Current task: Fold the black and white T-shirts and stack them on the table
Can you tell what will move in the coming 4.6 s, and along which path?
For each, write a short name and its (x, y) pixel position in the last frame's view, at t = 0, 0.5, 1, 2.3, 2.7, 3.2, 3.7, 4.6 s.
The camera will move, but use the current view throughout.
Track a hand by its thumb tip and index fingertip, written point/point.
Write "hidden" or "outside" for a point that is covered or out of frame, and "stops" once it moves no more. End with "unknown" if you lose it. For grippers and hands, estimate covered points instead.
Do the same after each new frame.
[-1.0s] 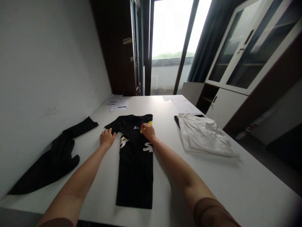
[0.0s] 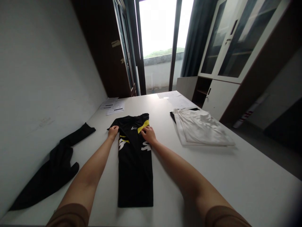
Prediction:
right hand: (142, 131)/(141, 132) (142, 130)/(142, 131) (147, 127)/(146, 128) (142, 133)/(141, 131) stops

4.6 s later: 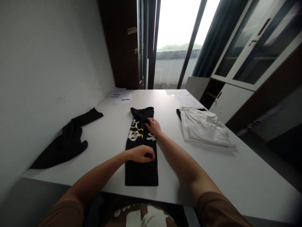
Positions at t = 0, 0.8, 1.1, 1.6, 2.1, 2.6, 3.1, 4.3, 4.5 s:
left hand: (150, 161)/(153, 163) (142, 138)/(145, 137) (131, 133)/(136, 132) (129, 137)/(135, 132) (134, 143)/(138, 133) (134, 153)/(141, 144) (131, 150)/(141, 147) (134, 120)/(134, 119) (136, 117)/(135, 114)
right hand: (146, 124)/(146, 119) (146, 125)/(145, 120) (150, 125)/(147, 121) (154, 127)/(148, 121) (158, 139)/(152, 133) (154, 162)/(144, 151) (154, 161)/(140, 153) (132, 161)/(126, 152) (132, 164)/(126, 155)

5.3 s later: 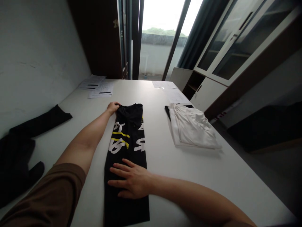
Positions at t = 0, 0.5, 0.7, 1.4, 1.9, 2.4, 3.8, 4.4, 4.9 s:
left hand: (119, 107)/(121, 105) (119, 108)/(122, 104) (118, 106)/(120, 104) (124, 106)/(125, 104) (125, 107)/(125, 106) (126, 106)/(127, 104) (134, 100)/(134, 102) (130, 98)/(130, 99) (128, 98)/(128, 99)
right hand: (118, 196)/(109, 183) (119, 192)/(111, 180) (120, 191)/(112, 180) (120, 188)/(114, 178) (121, 188)/(114, 177) (121, 184)/(115, 176) (132, 109)/(133, 111) (132, 107)/(133, 108) (130, 108)/(130, 110)

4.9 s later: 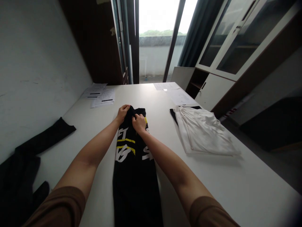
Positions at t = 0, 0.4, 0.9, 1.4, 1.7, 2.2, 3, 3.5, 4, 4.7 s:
black T-shirt with white and yellow print: (135, 153) (135, 153) (135, 153) (135, 152) (134, 153) (135, 154) (134, 160) (134, 158) (134, 159) (134, 162)
left hand: (130, 106)/(131, 107) (130, 105)/(131, 107) (135, 112)/(136, 112) (135, 115)/(137, 112) (134, 116)/(136, 112) (131, 139)/(133, 130) outside outside outside outside
right hand: (133, 116)/(133, 119) (133, 115)/(132, 120) (136, 118)/(137, 114) (138, 125)/(135, 124) (141, 124)/(140, 123) (136, 128)/(135, 122) (138, 128)/(139, 122) (138, 127)/(139, 122) (138, 127)/(139, 122) (139, 131)/(139, 126)

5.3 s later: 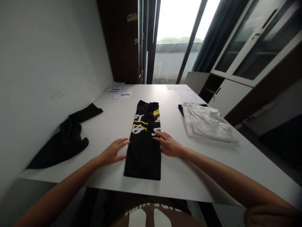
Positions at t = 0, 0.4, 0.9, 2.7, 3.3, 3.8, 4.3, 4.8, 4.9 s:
left hand: (124, 156)/(131, 143) (125, 172)/(135, 152) (129, 165)/(138, 155) (138, 116)/(138, 115) (158, 143)/(159, 136) (161, 156)/(167, 149) (150, 140)/(152, 132) (147, 139)/(149, 131) (146, 139)/(148, 131)
right hand: (161, 148)/(153, 139) (152, 167)/(141, 162) (151, 154)/(151, 159) (154, 117)/(157, 120) (156, 116)/(157, 119) (158, 116)/(159, 117) (156, 122)/(157, 121) (151, 124)/(147, 122) (150, 125)/(147, 121)

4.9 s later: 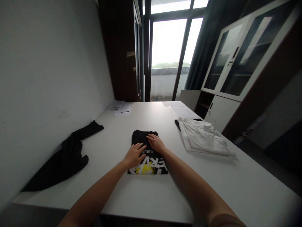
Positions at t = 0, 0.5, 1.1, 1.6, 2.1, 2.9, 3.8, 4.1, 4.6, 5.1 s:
left hand: (145, 156)/(147, 147) (140, 151)/(141, 144) stops
right hand: (148, 141)/(146, 137) (148, 141)/(146, 137) (149, 141)/(146, 137) (149, 141)/(146, 137) (148, 140)/(146, 137) (149, 141)/(146, 137) (154, 137)/(158, 134) (154, 138)/(158, 136) (153, 137)/(154, 130) (152, 138)/(151, 131)

